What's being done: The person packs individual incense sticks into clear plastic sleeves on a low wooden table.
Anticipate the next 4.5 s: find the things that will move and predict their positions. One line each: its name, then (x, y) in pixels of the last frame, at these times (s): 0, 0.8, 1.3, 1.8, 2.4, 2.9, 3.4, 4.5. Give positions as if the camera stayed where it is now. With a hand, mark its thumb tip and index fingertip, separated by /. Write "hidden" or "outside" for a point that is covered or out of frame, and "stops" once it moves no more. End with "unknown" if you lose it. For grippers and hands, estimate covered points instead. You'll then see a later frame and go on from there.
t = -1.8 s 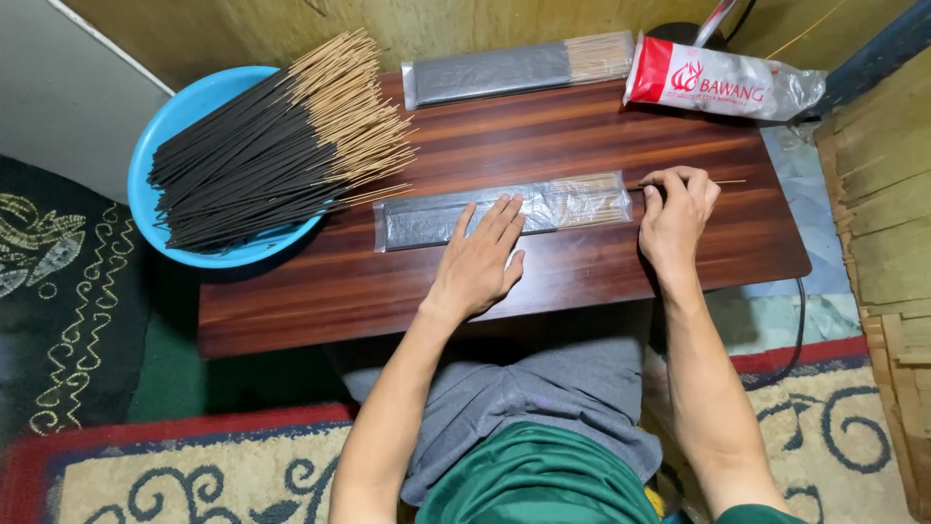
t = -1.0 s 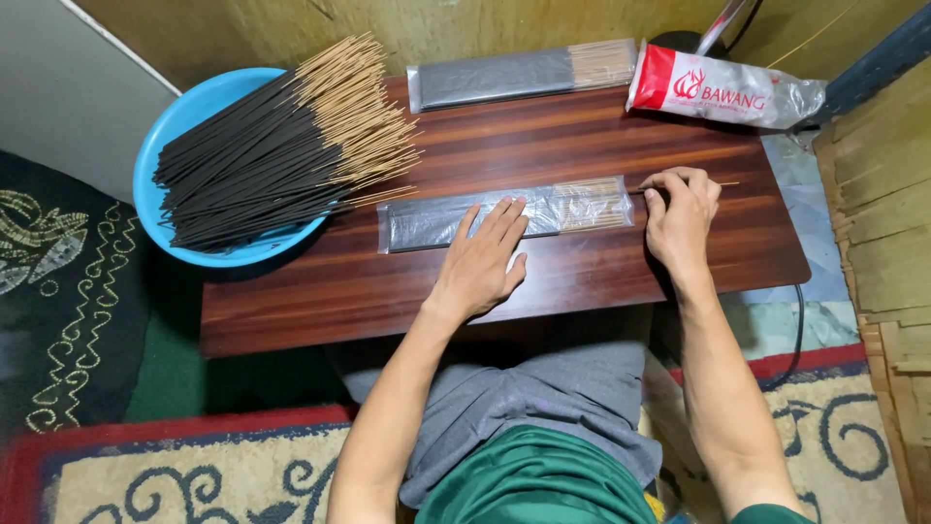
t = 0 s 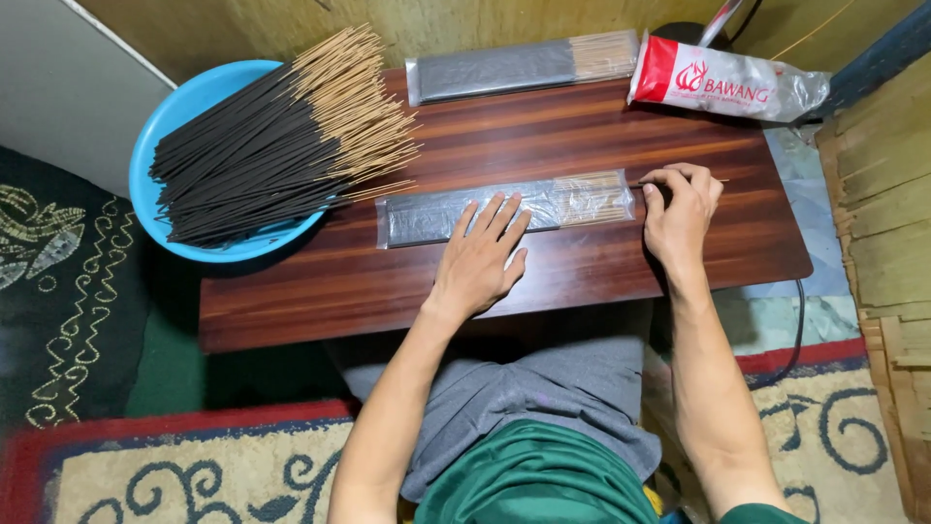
black incense stick with bamboo end: (614, 188) (608, 188) (600, 187) (597, 188) (593, 189) (588, 189) (580, 190) (567, 192)
left hand: (525, 250)/(528, 212) (525, 247)/(515, 209) (523, 249)/(515, 212) (523, 247)/(517, 212) (522, 247)/(508, 213) stops

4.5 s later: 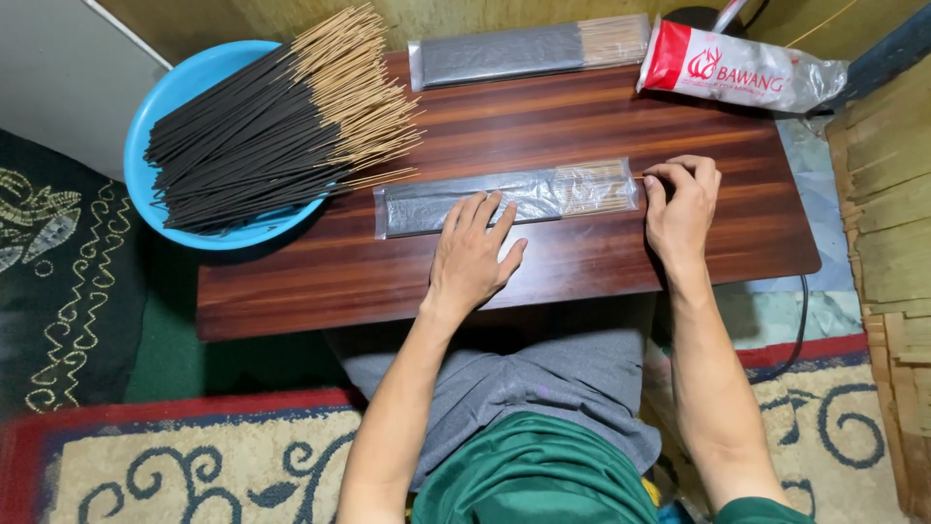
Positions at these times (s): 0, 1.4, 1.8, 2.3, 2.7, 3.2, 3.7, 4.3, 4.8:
black incense stick with bamboo end: (573, 182) (557, 184) (551, 184) (547, 184) (547, 183) (546, 183) (545, 182) stops
left hand: (525, 238)/(514, 205) (502, 228)/(498, 204) stops
right hand: (647, 180)/(647, 176) (643, 181)/(653, 175) (651, 170)/(652, 173) (620, 187)/(642, 172) (620, 187)/(642, 172) (619, 187)/(641, 170) (620, 188)/(641, 172) (622, 185)/(639, 174) (628, 188)/(641, 173)

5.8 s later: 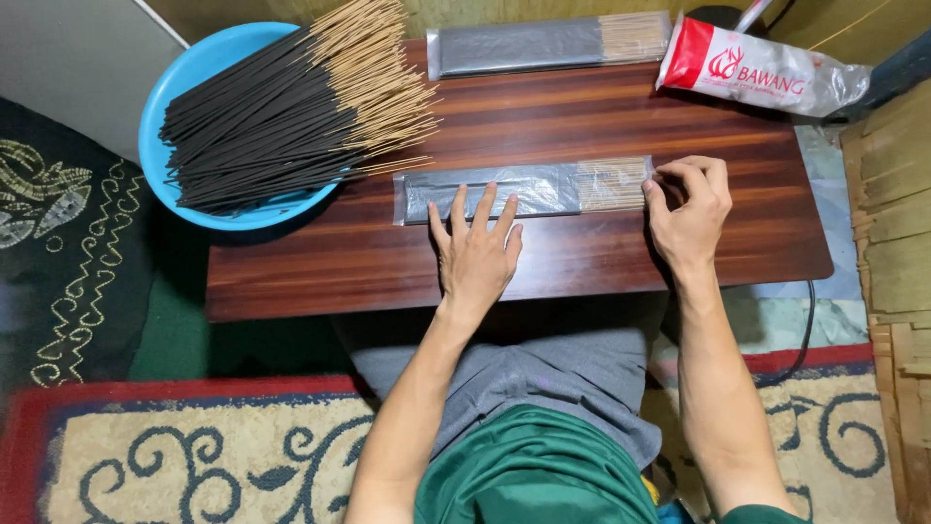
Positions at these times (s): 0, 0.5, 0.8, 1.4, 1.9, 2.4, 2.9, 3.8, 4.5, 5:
black incense stick with bamboo end: hidden hidden hidden hidden hidden hidden hidden (317, 181) (354, 183) (473, 190)
left hand: (519, 227)/(515, 201) (519, 227)/(514, 201) (518, 228)/(513, 201) (517, 229)/(512, 203) (516, 227)/(513, 203) (504, 224)/(491, 195) (334, 201)/(325, 187) (253, 207)/(244, 198) (279, 205)/(273, 201) (399, 199)/(397, 201)
right hand: (646, 183)/(658, 170) (658, 186)/(657, 167) (647, 189)/(650, 167) (632, 193)/(634, 174) (618, 196)/(619, 181) (604, 195)/(617, 177) (474, 190)/(469, 167) (339, 186)/(336, 176) (369, 192)/(360, 174) (429, 198)/(425, 195)

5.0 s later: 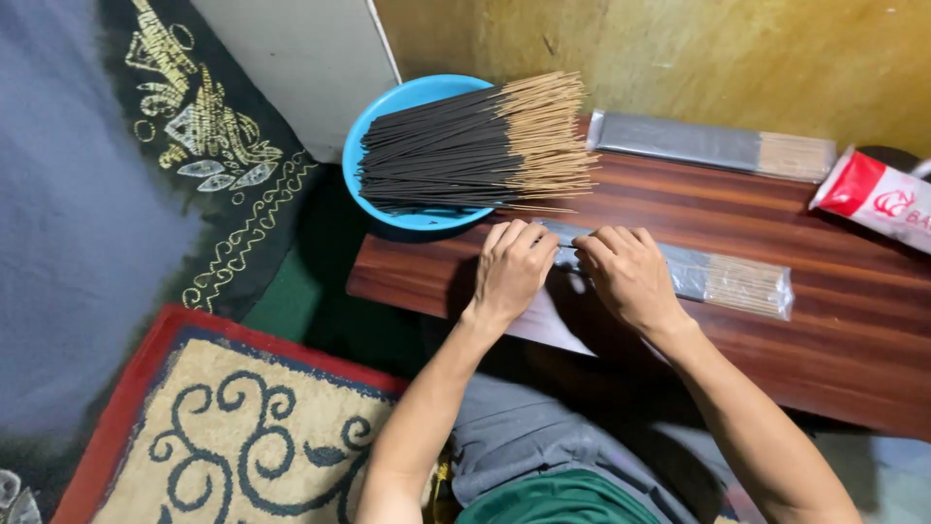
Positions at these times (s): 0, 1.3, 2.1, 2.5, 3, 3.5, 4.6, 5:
black incense stick with bamboo end: (626, 255) (840, 312) outside outside outside (892, 331) (879, 324) (866, 319)
left hand: (557, 243)/(555, 244) (678, 305)/(667, 258) (672, 311)/(672, 270) (670, 309)/(675, 277) (665, 308)/(675, 276) (663, 308)/(677, 280) stops
right hand: (582, 250)/(580, 246) (753, 302)/(751, 288) (859, 332)/(858, 321) (862, 334)/(860, 327) (852, 327)/(848, 319) (817, 319)/(816, 308) (822, 316)/(822, 309) (808, 312)/(814, 297)

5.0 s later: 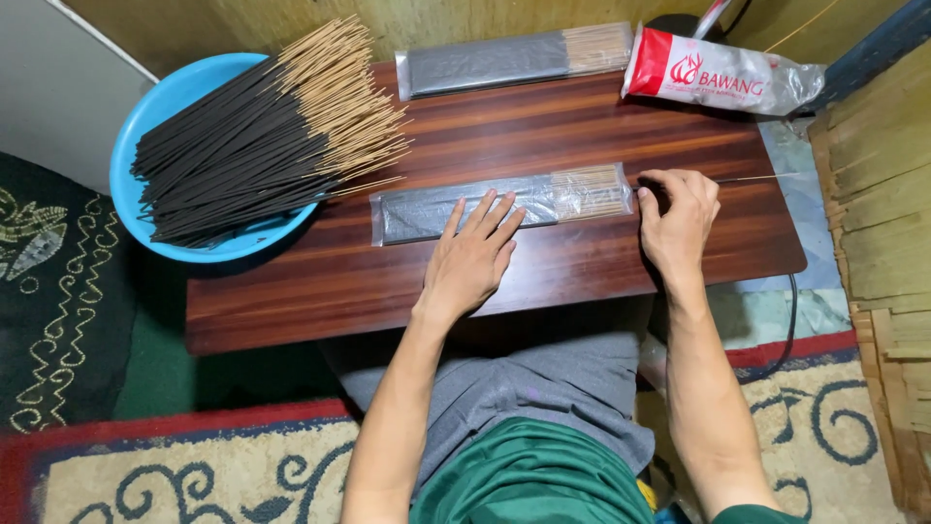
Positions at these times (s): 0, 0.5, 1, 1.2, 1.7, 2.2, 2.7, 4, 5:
black incense stick with bamboo end: (684, 182) (683, 185) (677, 184) (676, 183) (666, 185) (663, 184) (655, 186) (635, 185) (635, 184)

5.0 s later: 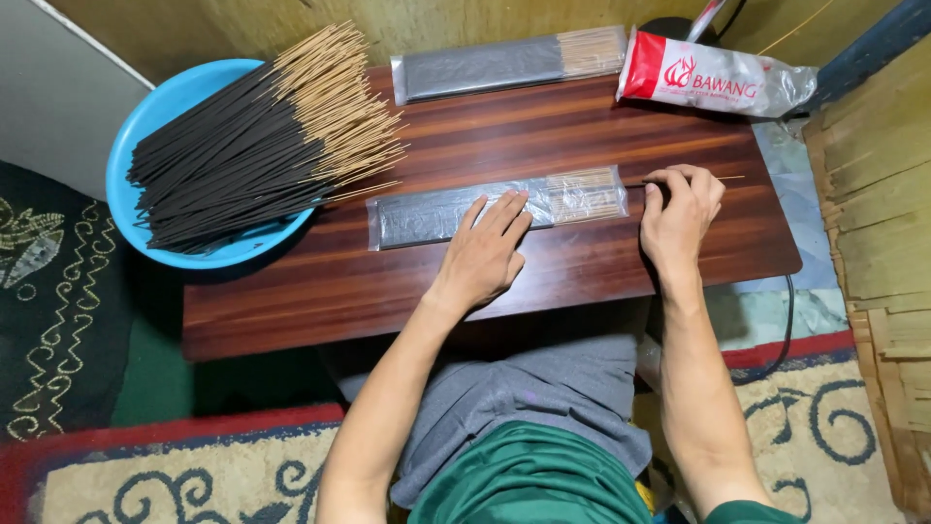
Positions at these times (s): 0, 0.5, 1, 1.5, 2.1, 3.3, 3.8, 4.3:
black incense stick with bamboo end: (628, 186) (625, 186) (624, 187) (613, 187) (611, 187) (609, 187) (602, 187) (597, 188)

